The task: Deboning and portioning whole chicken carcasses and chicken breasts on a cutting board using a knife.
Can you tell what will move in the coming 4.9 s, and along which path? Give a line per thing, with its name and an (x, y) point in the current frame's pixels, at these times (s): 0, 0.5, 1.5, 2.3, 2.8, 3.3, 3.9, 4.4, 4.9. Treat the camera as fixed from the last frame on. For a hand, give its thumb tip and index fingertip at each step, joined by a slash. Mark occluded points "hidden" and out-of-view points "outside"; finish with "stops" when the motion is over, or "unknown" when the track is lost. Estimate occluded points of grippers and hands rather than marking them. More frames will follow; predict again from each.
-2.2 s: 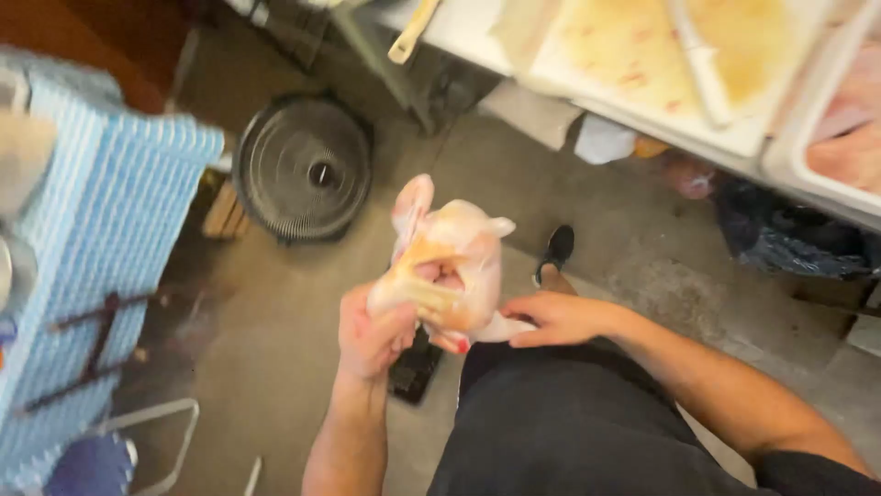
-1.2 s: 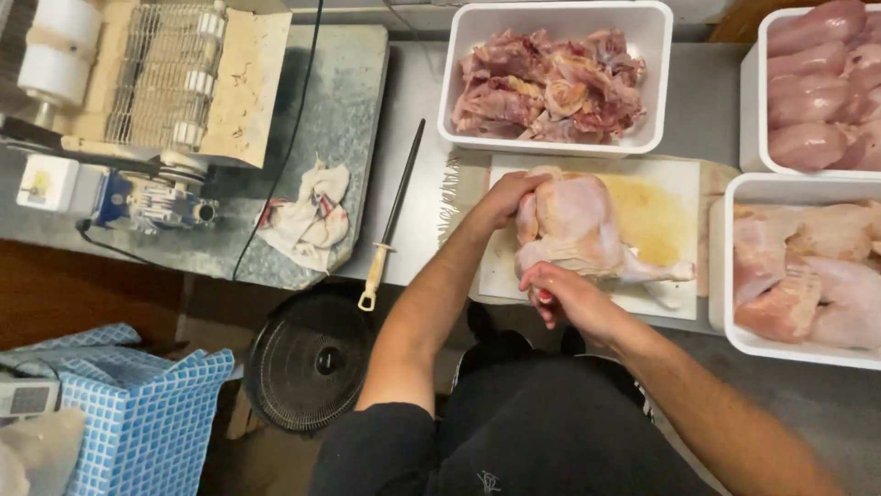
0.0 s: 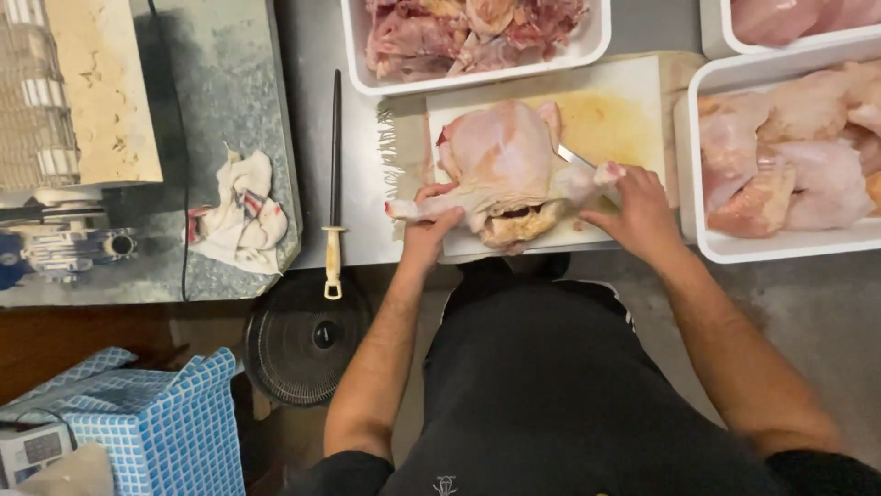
whole raw chicken carcass: (504, 168) (516, 159) (489, 168) (498, 172) (505, 166) (497, 170) (500, 169) (491, 180) (560, 166)
white-handled knife: (584, 167) (640, 231) (497, 220) (578, 253) (699, 189) (567, 213) (602, 233) (670, 290) (656, 327)
left hand: (461, 209)/(447, 189) (477, 196)/(456, 185) (461, 243)/(461, 240) (519, 198)/(526, 122) (485, 187)/(517, 125) (473, 182)/(517, 141) (482, 184)/(515, 125) (480, 259)/(480, 250) (589, 227)/(577, 228)
right hand: (583, 214)/(607, 175) (640, 255)/(648, 224) (520, 244)/(480, 211) (568, 247)/(564, 214) (692, 211)/(709, 171) (602, 233)/(574, 209) (620, 243)/(607, 218) (664, 309)/(676, 306) (651, 348)/(652, 338)

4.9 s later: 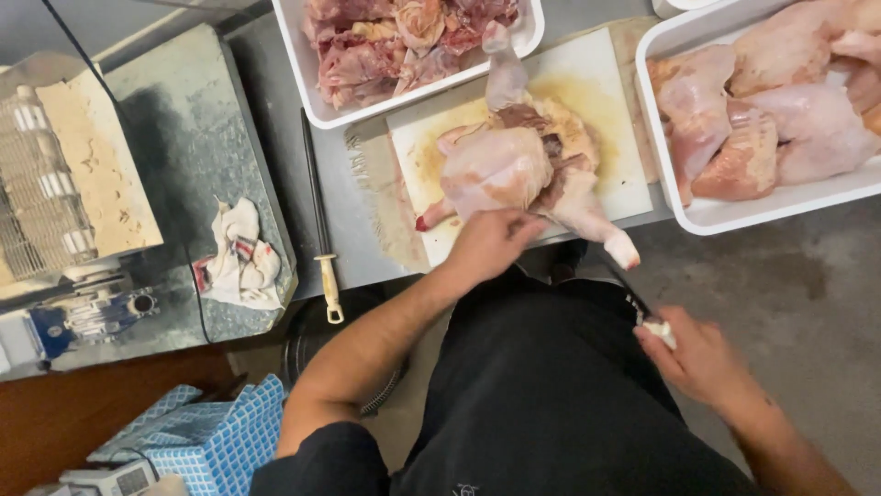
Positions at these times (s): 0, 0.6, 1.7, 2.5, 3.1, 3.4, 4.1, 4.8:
whole raw chicken carcass: (507, 168) (512, 160) (501, 171) (491, 187) (497, 163) (470, 174) (463, 177) (548, 158)
white-handled knife: (647, 314) (561, 247) (581, 137) (582, 143) (582, 143) (582, 143) (583, 164) (646, 162)
left hand: (544, 225)/(539, 226) (513, 168)/(503, 171) (495, 177)/(494, 152) (418, 202)/(405, 161) (412, 172)/(414, 178) (464, 232)/(465, 219) (432, 223)/(419, 205) (520, 127)/(533, 98)
right hand: (644, 338)/(646, 326) (557, 266)/(569, 260) (582, 168)/(588, 143) (543, 192)/(532, 176) (514, 205)/(490, 182) (467, 224)/(475, 195) (584, 201)/(592, 160) (670, 188)/(647, 154)

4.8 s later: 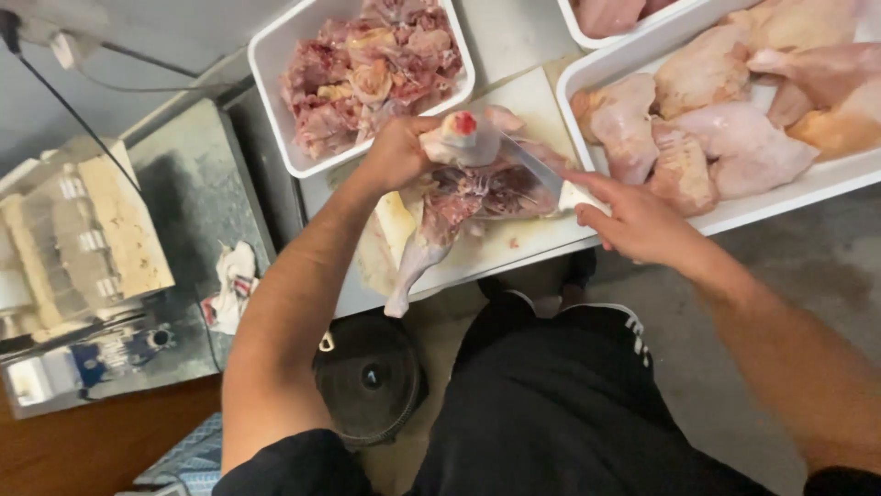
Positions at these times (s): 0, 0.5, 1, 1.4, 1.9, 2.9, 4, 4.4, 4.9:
whole raw chicken carcass: (496, 186) (482, 175) (509, 159) stops
white-handled knife: (562, 187) (501, 187) (500, 283) (522, 296) (445, 229) (462, 213) (471, 229) (530, 276) (466, 230)
chicken leg quarter: hidden hidden (325, 88) (378, 228) (421, 242) (407, 245) (399, 243) (391, 244) (393, 249)
chicken leg quarter: hidden hidden (421, 195) (452, 171) (476, 164) (455, 175) (450, 167) (439, 164) (440, 147)
left hand: (450, 164)/(457, 138) (449, 147)/(445, 130) (353, 142)/(344, 125) (400, 226)/(385, 219) (428, 248)/(399, 224) (404, 248)/(386, 233) (402, 242)/(383, 230) (394, 247)/(373, 236) (393, 249)/(374, 242)
right hand: (583, 211)/(563, 180) (511, 194)/(489, 170) (510, 292)/(481, 272) (541, 314)/(531, 292) (448, 249)/(465, 233) (474, 222)/(496, 221) (485, 240)/(491, 235) (555, 290)/(558, 281) (486, 238)/(489, 229)

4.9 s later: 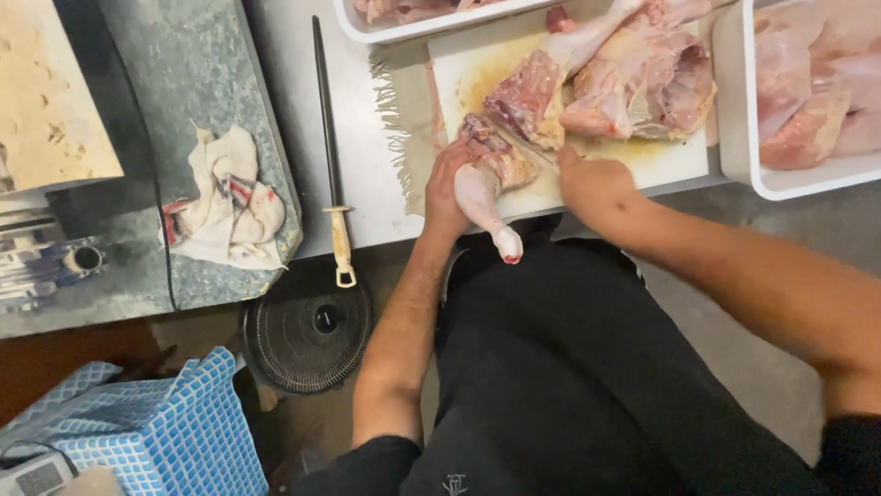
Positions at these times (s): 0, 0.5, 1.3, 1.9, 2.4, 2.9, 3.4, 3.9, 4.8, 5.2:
whole raw chicken carcass: (647, 85) (647, 85) (647, 85) (647, 85) (647, 85) (647, 85) (647, 85) (647, 85) (729, 83) (752, 74)
white-handled knife: (548, 163) (555, 144) (640, 200) (575, 206) (599, 214) (608, 238) (632, 243) (842, 254) outside outside
chicken leg quarter: (487, 172) (468, 158) (474, 128) (481, 142) (485, 144) (499, 135) (490, 148) (695, 111) outside outside
chicken leg quarter: (551, 77) (551, 77) (551, 77) (551, 77) (551, 77) (551, 77) (551, 77) (551, 77) (551, 77) (542, 55)
left hand: (491, 171)/(474, 159) (428, 187)/(440, 176) (514, 172)/(525, 131) (507, 198)/(503, 204) (495, 202)/(495, 211) outside (457, 203)/(456, 200) (722, 195)/(717, 188) (736, 59)/(739, 37) (659, 3)/outside
right hand: (575, 174)/(577, 165) (576, 159)/(576, 150) (650, 235)/(658, 206) (591, 226)/(597, 211) (614, 229)/(623, 220) (607, 266)/(624, 251) (625, 266)/(637, 250) (822, 276)/(835, 265) outside outside

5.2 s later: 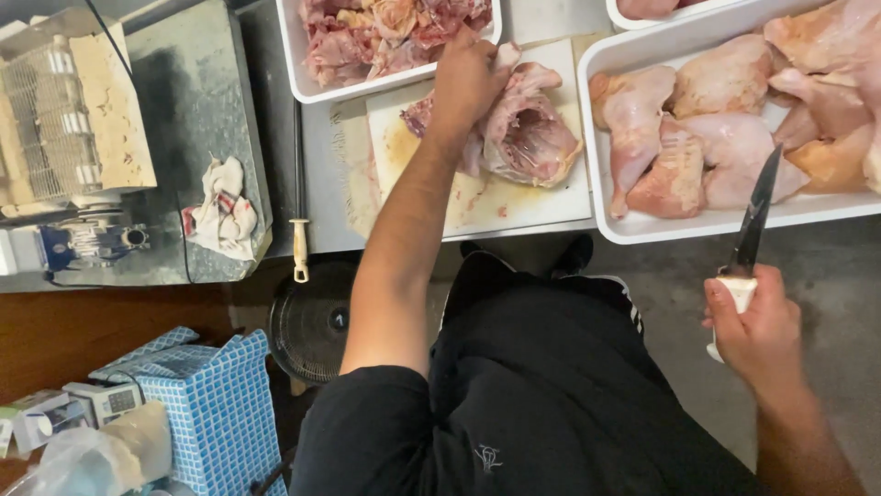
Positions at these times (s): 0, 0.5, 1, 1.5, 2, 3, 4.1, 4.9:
whole raw chicken carcass: (526, 132) (526, 132) (526, 132) (526, 132) (525, 138) (444, 131) stops
white-handled knife: (742, 267) (742, 284) (776, 317) (817, 357) (741, 290) (515, 188) (486, 188) (517, 199)
chicken leg quarter: (438, 107) (391, 133) (734, 124) (811, 146) (787, 125) stops
left hand: (509, 68)/(497, 62) (342, 97)/(354, 111) (688, 21)/(697, 41) (830, 154)/(855, 80) (511, 133)/(524, 132) (428, 184)/(435, 153) (436, 171)/(439, 168) (436, 165)/(437, 164)
right hand: (713, 284)/(736, 279) (710, 297)/(732, 296) (748, 326)/(767, 327) (783, 362)/(789, 375) (713, 302)/(728, 302) (515, 207)/(524, 189) (504, 198)/(511, 205) (538, 212)/(539, 215)

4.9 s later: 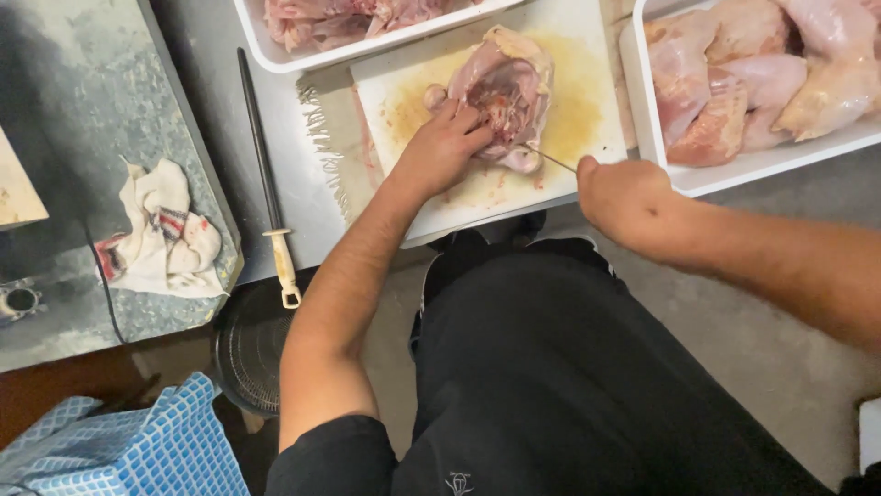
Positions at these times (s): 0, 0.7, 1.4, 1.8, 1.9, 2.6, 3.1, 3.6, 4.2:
whole raw chicken carcass: (504, 94) (505, 93) (487, 150) (466, 161) (466, 152) (465, 170) (467, 162) (464, 147) (470, 137)
white-handled knife: (573, 169) (623, 206) (534, 130) (517, 109) (526, 105) (511, 131) (574, 169) (538, 167) (578, 191)
left hand: (483, 140)/(484, 139) (492, 146)/(486, 130) (463, 168)/(434, 154) (434, 176)/(404, 146) (439, 192)/(401, 151) (474, 178)/(457, 177) (466, 179)/(444, 195) (469, 165)/(449, 180) (496, 157)/(460, 175)
right hand: (602, 181)/(602, 184) (635, 226)/(648, 220) (515, 149)/(537, 133) (495, 146)/(520, 113) (501, 145)/(521, 117) (488, 159)/(498, 139) (591, 195)/(602, 174) (540, 189)/(554, 177) (562, 208)/(583, 221)

